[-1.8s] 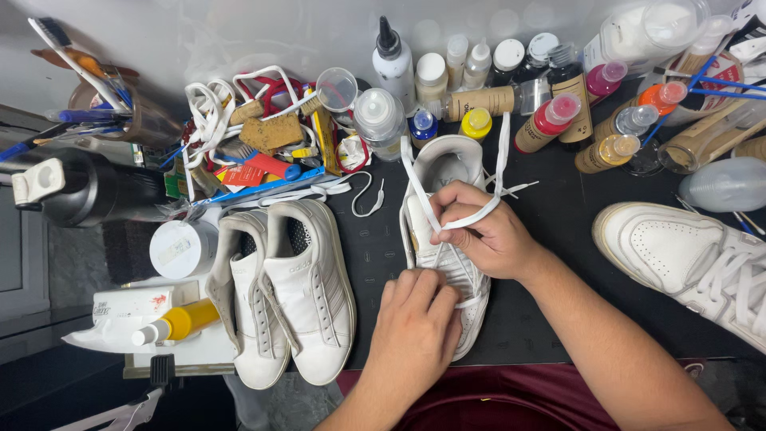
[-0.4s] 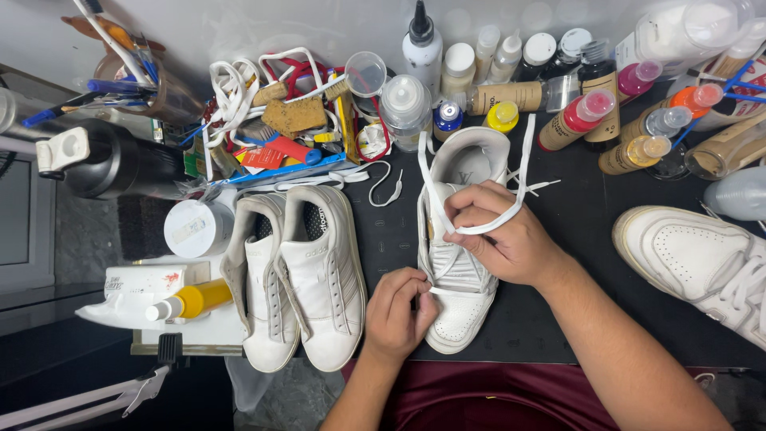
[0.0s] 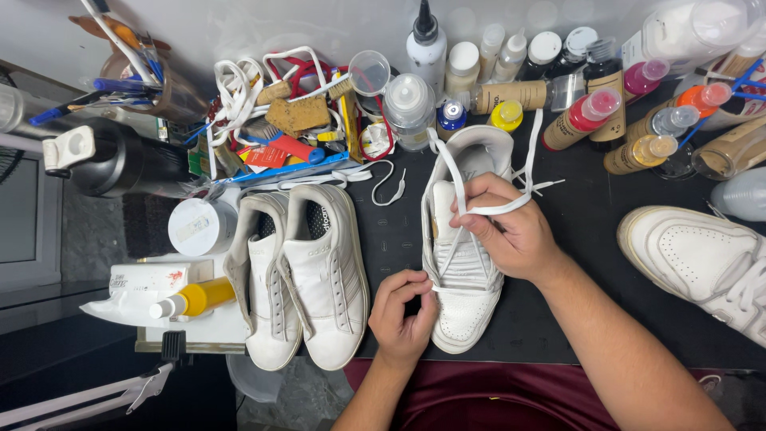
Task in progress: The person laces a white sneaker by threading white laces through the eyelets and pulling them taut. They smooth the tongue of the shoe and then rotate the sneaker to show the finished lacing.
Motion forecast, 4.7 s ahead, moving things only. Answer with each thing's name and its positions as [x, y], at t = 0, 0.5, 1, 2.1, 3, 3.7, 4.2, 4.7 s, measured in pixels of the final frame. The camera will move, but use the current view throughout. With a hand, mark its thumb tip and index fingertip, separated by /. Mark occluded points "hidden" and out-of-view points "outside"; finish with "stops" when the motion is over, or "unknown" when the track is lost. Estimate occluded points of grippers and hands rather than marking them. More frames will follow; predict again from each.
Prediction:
white LV-logo sneaker: [467, 237] [465, 242] [474, 235] [473, 230] [482, 232] stops
white flat shoelace: [467, 215] [485, 212] [485, 208] [491, 208] [512, 219] [532, 216] [529, 228] [511, 240]
left hand: [430, 285]/[423, 283] [439, 286]/[429, 285] [477, 308]/[428, 258] [467, 278]/[395, 222] [489, 228]/[508, 179] [527, 239]/[536, 221] [514, 232]/[534, 195] [461, 287]/[446, 230]
right hand: [461, 220]/[454, 220] [490, 200]/[475, 212] [484, 207]/[477, 214] [494, 210]/[490, 201] [505, 233]/[509, 203] [516, 241]/[521, 185] [504, 258]/[484, 263] [567, 216]/[526, 193]

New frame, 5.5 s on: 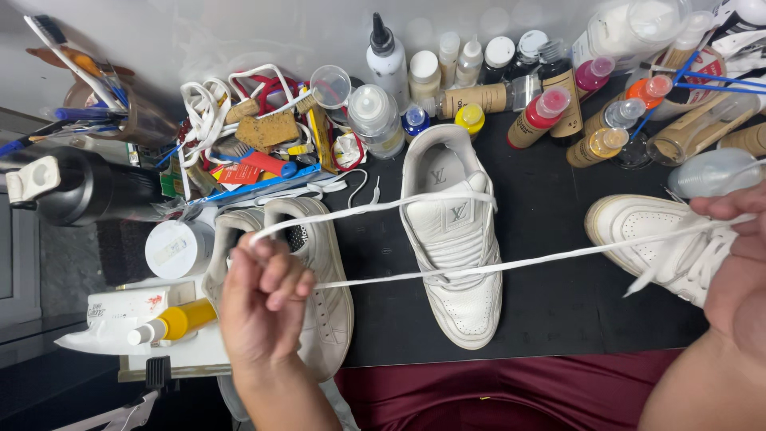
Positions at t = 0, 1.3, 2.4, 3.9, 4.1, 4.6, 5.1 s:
white flat shoelace: [457, 273] [444, 279] [440, 280] stops
left hand: [229, 252]/[262, 253] [415, 301]/[425, 281] [427, 288]/[424, 293] [432, 289]/[426, 291] [430, 284]/[423, 295] [438, 288]/[429, 297] [430, 284]/[423, 290]
right hand: [748, 217]/[734, 211] [428, 347]/[424, 330] [447, 283]/[436, 265] [448, 279]/[438, 265] [450, 278]/[438, 266] [445, 290]/[442, 271] [444, 287]/[443, 274]

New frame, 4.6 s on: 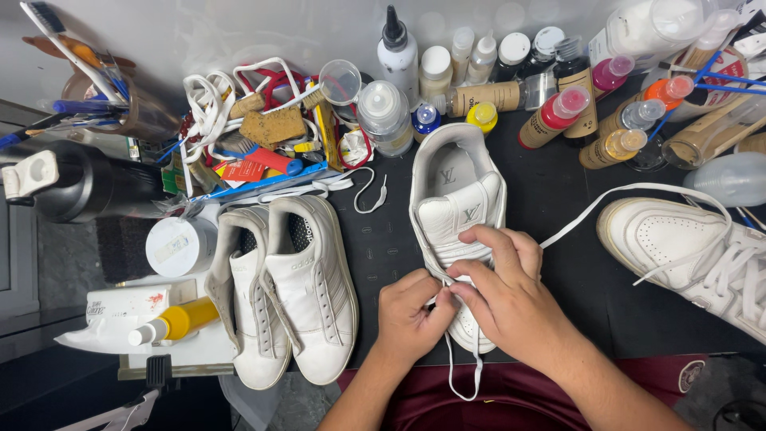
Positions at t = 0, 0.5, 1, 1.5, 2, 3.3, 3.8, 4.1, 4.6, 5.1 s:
white flat shoelace: [449, 285] [448, 283] [450, 282] [450, 281] [449, 281] [438, 278] [442, 281] [446, 282] [450, 276] [475, 273]
left hand: [449, 289]/[440, 299] [441, 286]/[433, 292] [443, 287]/[439, 290] [444, 287]/[437, 297] [449, 287]/[439, 295] [428, 278]/[438, 262] [422, 286]/[439, 266] [435, 285]/[440, 269] [429, 287]/[437, 269] [435, 282]/[449, 264]
right hand: [456, 292]/[454, 273] [455, 289]/[455, 276] [451, 289]/[460, 283] [453, 292]/[453, 282] [456, 290]/[453, 286] [453, 281]/[441, 267] [452, 279]/[451, 268] [456, 280]/[453, 266] [458, 254]/[448, 250] [487, 249]/[482, 243]

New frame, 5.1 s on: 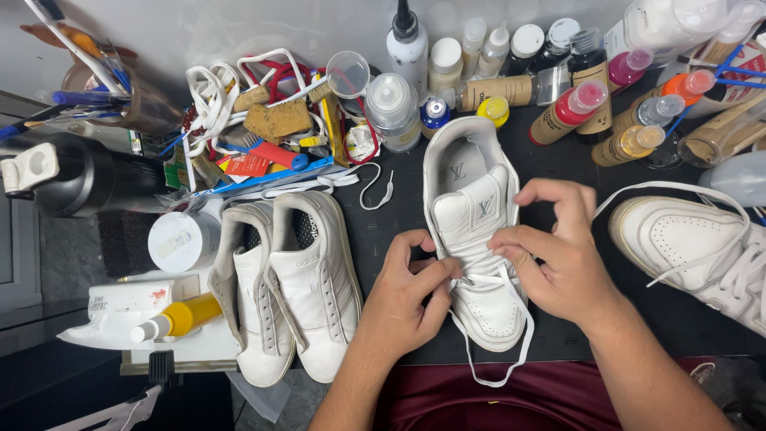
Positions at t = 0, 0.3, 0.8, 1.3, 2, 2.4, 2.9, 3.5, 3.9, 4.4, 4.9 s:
white flat shoelace: [485, 273] [470, 276] [505, 269] [508, 258] [493, 272] [481, 274] [480, 276] [487, 282] [504, 279] [509, 262] [517, 264]
left hand: [443, 282]/[459, 264] [448, 279]/[460, 257] [449, 276]/[470, 265] [446, 272]/[452, 258] [486, 335]/[474, 346] [472, 344]/[456, 344] [420, 312]/[412, 286] [482, 303]/[470, 297] [477, 304]/[469, 289] [461, 270]/[461, 258] [453, 274]/[457, 263]
right hand: [497, 249]/[493, 243] [476, 267]/[478, 271] [548, 244]/[551, 244] outside [512, 276]/[525, 247] [518, 255]/[524, 246] [507, 261]/[513, 253] [498, 263]/[530, 269] [524, 251]/[534, 261] [655, 221]/[661, 255] [736, 257]/[750, 256]

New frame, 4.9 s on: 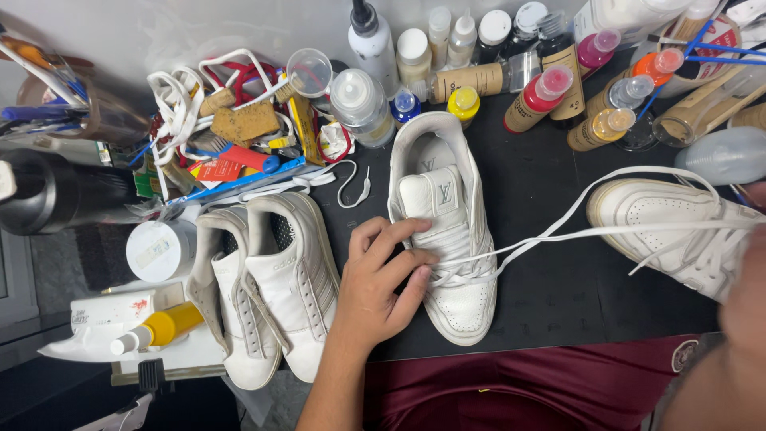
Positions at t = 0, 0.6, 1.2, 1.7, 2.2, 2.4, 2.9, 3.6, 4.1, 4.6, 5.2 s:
white LV-logo sneaker: [445, 229] [448, 227] [457, 226] [469, 212] [452, 243] [452, 239] [460, 237] [430, 251] [430, 251] [430, 251] [439, 251]
white flat shoelace: [493, 257] [481, 263] [504, 262] [524, 248] [492, 278] [491, 274] [501, 273] [476, 314] [407, 286] [412, 283] [478, 290]
left hand: [427, 272]/[430, 260] [453, 205]/[430, 159] [443, 211]/[440, 175] [452, 197]/[439, 161] [467, 233]/[467, 202] [468, 234]/[468, 203] [471, 240]/[478, 208] [451, 311]/[456, 283] [212, 340]/[206, 323] [319, 322]/[310, 299] [459, 299]/[464, 269]
right hand: [707, 240]/[719, 238] [485, 274]/[493, 258] [537, 265]/[541, 269] [552, 246]/[562, 255] [507, 257]/[521, 274] [528, 236]/[543, 254] [557, 233]/[568, 246] [518, 379]/[485, 302] [648, 273]/[633, 249] [640, 274]/[643, 255] [494, 284]/[496, 273]

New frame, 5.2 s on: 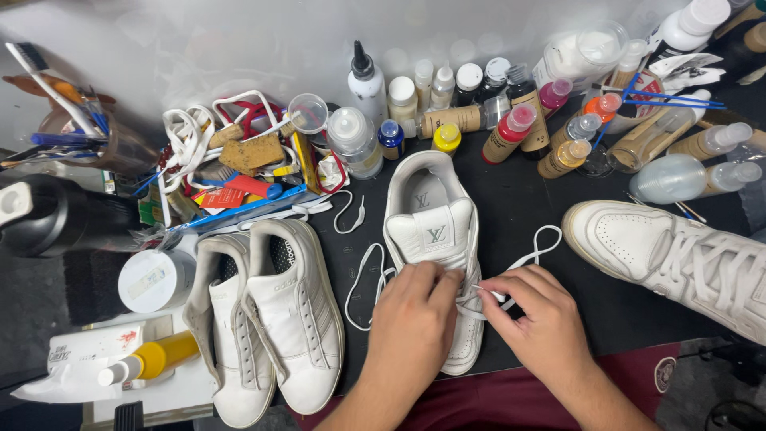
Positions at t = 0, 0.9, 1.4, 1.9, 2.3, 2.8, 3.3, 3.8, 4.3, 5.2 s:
white flat shoelace: [470, 299] [475, 304] [475, 297] [462, 289] [422, 282] [440, 290] [447, 289] [402, 272] [446, 285] [445, 289]
left hand: [454, 307]/[457, 278] [456, 290]/[467, 268] [456, 287]/[465, 269] [434, 290]/[443, 271] [263, 274]/[249, 261] [397, 262]/[393, 259] [432, 273]/[415, 267] [161, 229]/[150, 239] [435, 284]/[439, 264] [441, 277]/[427, 270]
right hand: [484, 296]/[485, 284] [477, 288]/[499, 274] [475, 289]/[479, 253] [473, 279]/[463, 264] [468, 275]/[458, 265] [473, 274]/[460, 266] [473, 273]/[461, 266] [469, 275]/[458, 266] [467, 301]/[461, 288] [468, 293]/[468, 285]

